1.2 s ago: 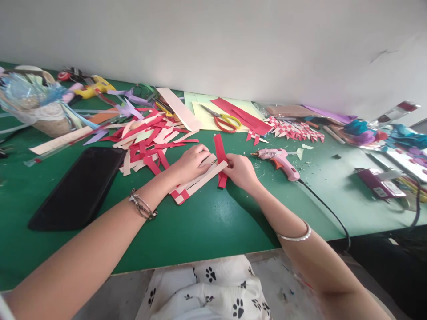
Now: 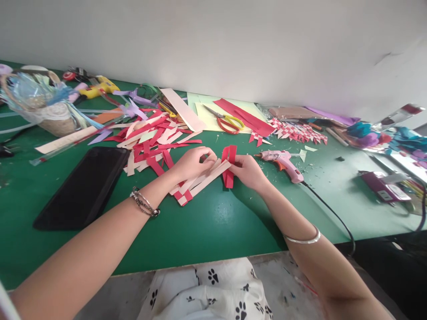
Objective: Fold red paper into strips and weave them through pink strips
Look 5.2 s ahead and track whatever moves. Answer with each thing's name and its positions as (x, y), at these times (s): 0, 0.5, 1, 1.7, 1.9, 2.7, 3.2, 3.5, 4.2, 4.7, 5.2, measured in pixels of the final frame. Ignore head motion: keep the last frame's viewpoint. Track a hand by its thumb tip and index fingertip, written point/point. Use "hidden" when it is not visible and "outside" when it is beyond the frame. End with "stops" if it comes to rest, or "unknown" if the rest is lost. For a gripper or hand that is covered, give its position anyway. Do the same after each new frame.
folded red paper strip: (229, 161) (227, 171) (227, 170) (221, 174) (221, 175) (239, 175) (238, 185) (227, 191) (224, 189) (228, 196) (231, 198)
left hand: (214, 161)/(211, 166) (217, 161)/(206, 166) (216, 159)/(207, 164) (214, 160)/(210, 166) (214, 161)/(206, 168) (217, 161)/(215, 160) (218, 178)/(213, 168) (206, 180)/(209, 164) (202, 181)/(201, 167) (195, 179)/(197, 173) (198, 172)/(196, 177)
right hand: (224, 164)/(223, 169) (221, 165)/(225, 160) (225, 165)/(232, 161) (216, 173)/(221, 166) (218, 169)/(218, 169) (238, 168)/(238, 166) (240, 190)/(239, 186) (235, 200)/(228, 200) (229, 195)/(223, 197) (233, 193)/(223, 200) (234, 196)/(224, 202)

